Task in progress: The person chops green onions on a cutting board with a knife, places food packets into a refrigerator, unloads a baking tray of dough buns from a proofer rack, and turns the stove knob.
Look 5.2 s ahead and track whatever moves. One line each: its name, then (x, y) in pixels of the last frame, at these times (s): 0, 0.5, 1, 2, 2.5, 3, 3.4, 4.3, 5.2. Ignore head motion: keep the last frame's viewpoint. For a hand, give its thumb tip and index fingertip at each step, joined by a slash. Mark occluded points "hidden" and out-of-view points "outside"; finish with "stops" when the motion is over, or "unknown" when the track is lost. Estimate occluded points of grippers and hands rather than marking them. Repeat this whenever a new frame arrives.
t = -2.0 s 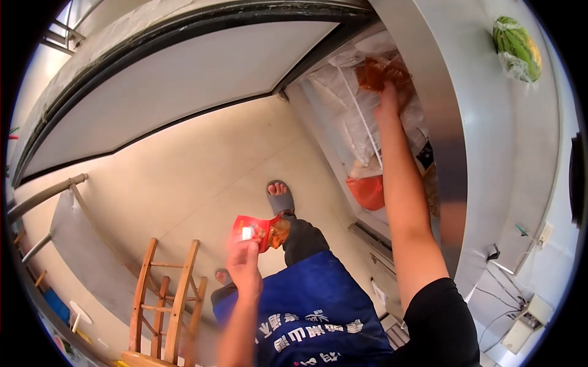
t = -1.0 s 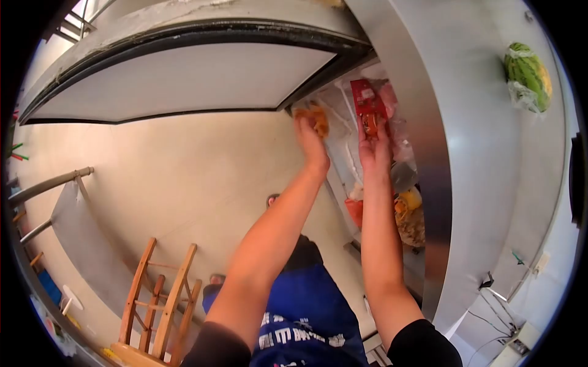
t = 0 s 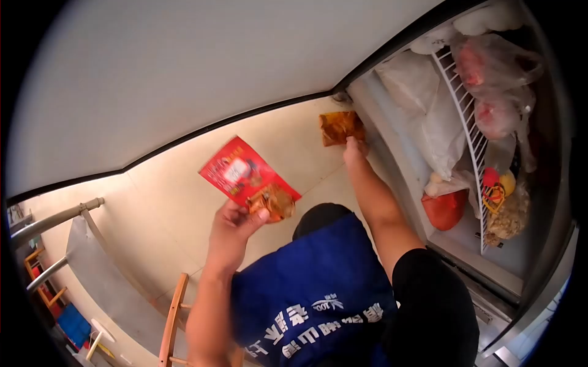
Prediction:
red food packet: (248, 180) (278, 191) (401, 197) (441, 150) (470, 79) (490, 73) (505, 68) hidden hidden
orange food packet: (341, 128) (336, 174) (450, 162) (437, 165) (483, 103) (488, 73) (506, 87) hidden hidden
plastic bag of pink meat: (480, 64) (480, 64) (480, 64) (484, 72) (510, 86) (493, 81) (525, 102) hidden hidden
left hand: (272, 210)/(266, 191) (284, 221)/(279, 198) (390, 199)/(384, 164) (447, 169)/(433, 148) (494, 108)/(473, 90) (488, 84)/(468, 50) (480, 137)/(473, 110) unknown
right hand: (350, 131)/(356, 142) (354, 172)/(356, 169) (477, 188)/(478, 175) (517, 79)/(537, 88) (524, 91)/(533, 90) (511, 84)/(516, 80) (528, 124)/(532, 113) unknown

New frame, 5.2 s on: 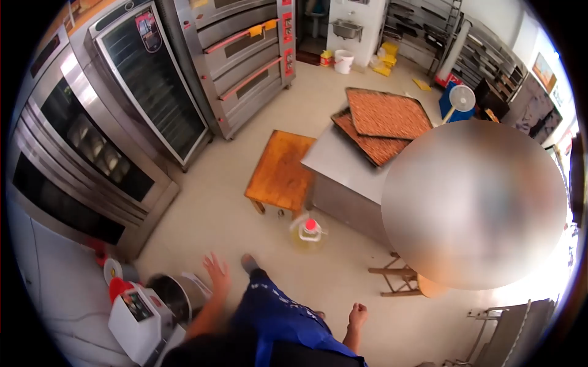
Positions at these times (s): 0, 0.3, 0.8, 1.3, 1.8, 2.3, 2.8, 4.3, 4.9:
yellow cloth: (270, 25) (270, 25) (270, 25) (270, 25) (270, 25) (288, 22) (317, 31) (303, 40) (287, 29)
left hand: (225, 263)/(210, 253) (181, 224)/(175, 217) (176, 143)/(182, 149) (224, 75)/(227, 78) (269, 31)/(268, 34) (289, 25)/(287, 26) (317, 29)/(317, 32) (306, 38)/(301, 35) (289, 22)/(285, 25)
right hand: (357, 303)/(361, 305) (286, 242)/(294, 239) (277, 230)/(281, 233) (256, 103)/(259, 106) (283, 70)/(285, 71) (309, 29)/(310, 28) (319, 28)/(312, 31) (298, 37)/(297, 40) (288, 23)/(285, 26)

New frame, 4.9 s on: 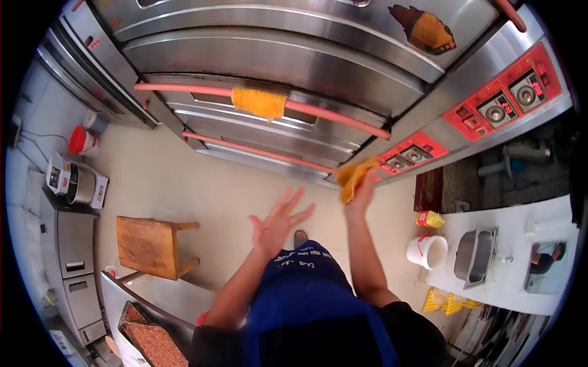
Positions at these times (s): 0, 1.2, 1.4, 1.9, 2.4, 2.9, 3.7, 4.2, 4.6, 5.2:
yellow cloth: (355, 177) (331, 147) stops
glass proofer door: (112, 58) (112, 58) (112, 58) (119, 44) (88, 80) (126, 110) (62, 104) stops
black baking tray of dough buns: hidden hidden hidden hidden (97, 36) (97, 36) (105, 25) (106, 30) (77, 73) (62, 196)
left hand: (253, 218)/(295, 190) (92, 176)/(104, 166) (98, 167)/(104, 164) (70, 150)/(75, 148) (73, 146)/(75, 147) (84, 122)/(85, 125) (78, 114)/(81, 115) (75, 114)/(78, 116) (76, 79)/(87, 79) (63, 153)/(71, 159)
right hand: (365, 174)/(353, 169) (133, 147)/(133, 142) (111, 147)/(111, 144) (109, 91)/(110, 86) (92, 141)/(95, 137) (115, 160)/(118, 164) (103, 31)/(111, 35) (101, 44)/(104, 43) (62, 102)/(63, 99) (48, 220)/(48, 220)

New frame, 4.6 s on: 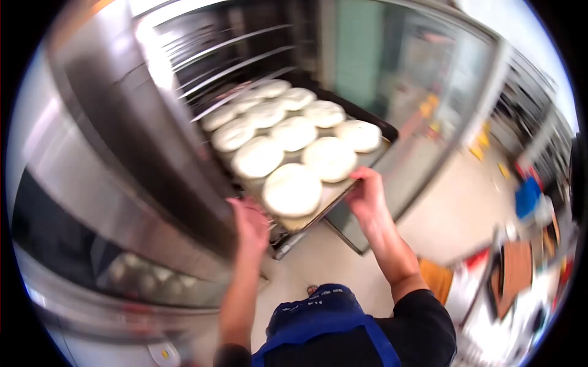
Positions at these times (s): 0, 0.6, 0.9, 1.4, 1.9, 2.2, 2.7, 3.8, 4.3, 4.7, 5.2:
black baking tray of dough buns: (289, 147) (401, 340) (429, 360) (509, 301) (513, 274) (509, 276) (513, 231) stops
brown-rimmed baking tray of dough buns: (239, 138) (239, 138) (239, 138) (239, 138) (239, 138) (239, 138) (239, 138) (286, 182) (339, 223) (412, 281) (444, 310)
left hand: (230, 201)/(249, 194) (313, 338)/(332, 325) (396, 352)/(407, 341) (446, 326)/(447, 330) (368, 358)/(361, 361) (360, 357)/(349, 357) outside (303, 361)/(304, 360) (321, 331)/(318, 329) (278, 286)/(294, 262) (334, 306)/(341, 289)
right hand: (353, 171)/(350, 165) outside outside (493, 346)/(494, 346) (513, 310)/(514, 305) (515, 312)/(512, 307) (512, 328)/(514, 324) (307, 196)/(302, 195) (377, 241)/(375, 238) (424, 312)/(424, 303) outside/(428, 361)

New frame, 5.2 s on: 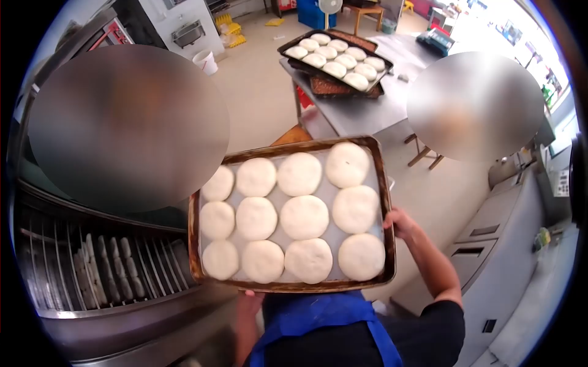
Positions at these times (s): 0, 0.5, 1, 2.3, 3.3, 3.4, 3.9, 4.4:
glass proofer door: (164, 178) (164, 178) (143, 204) (93, 278) hidden hidden hidden hidden
brown-rimmed baking tray of dough buns: (289, 216) (346, 113) (350, 46) hidden (287, 23) stops
left hand: (254, 292)/(249, 273) (250, 147)/(251, 140) (212, 190)/(199, 192) (238, 273)/(232, 276) (189, 187)/(193, 191) (188, 169)/(191, 172) (191, 112)/(191, 117) (195, 94)/(197, 97)
right hand: (375, 231)/(367, 222) (385, 192)/(382, 178) (361, 85)/(366, 81) (285, 156)/(283, 162) (231, 93)/(230, 99) (236, 85)/(234, 91) (227, 48)/(226, 53) (214, 37)/(216, 37)

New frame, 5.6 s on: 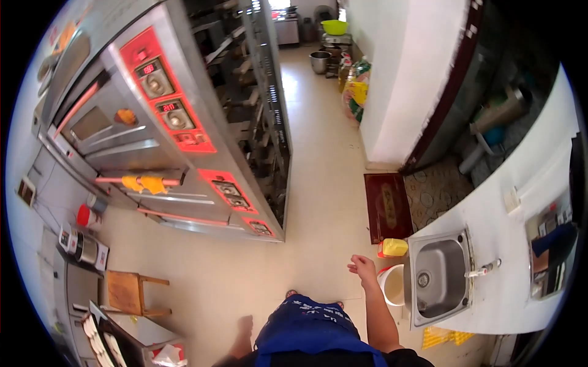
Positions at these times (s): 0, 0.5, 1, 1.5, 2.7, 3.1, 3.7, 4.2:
left hand: (252, 316)/(253, 320) (247, 313)/(249, 320) (259, 298)/(254, 301) (293, 220)/(284, 224) (291, 95)/(291, 97) (289, 76)/(291, 79) (274, 55)/(274, 56) (274, 48)/(275, 49)
right hand: (355, 258)/(353, 259) (319, 265)/(319, 265) (334, 239)/(334, 238) (383, 199)/(373, 205) (335, 59)/(336, 61) (313, 42)/(314, 44) (303, 34)/(305, 36) (284, 24)/(284, 25)

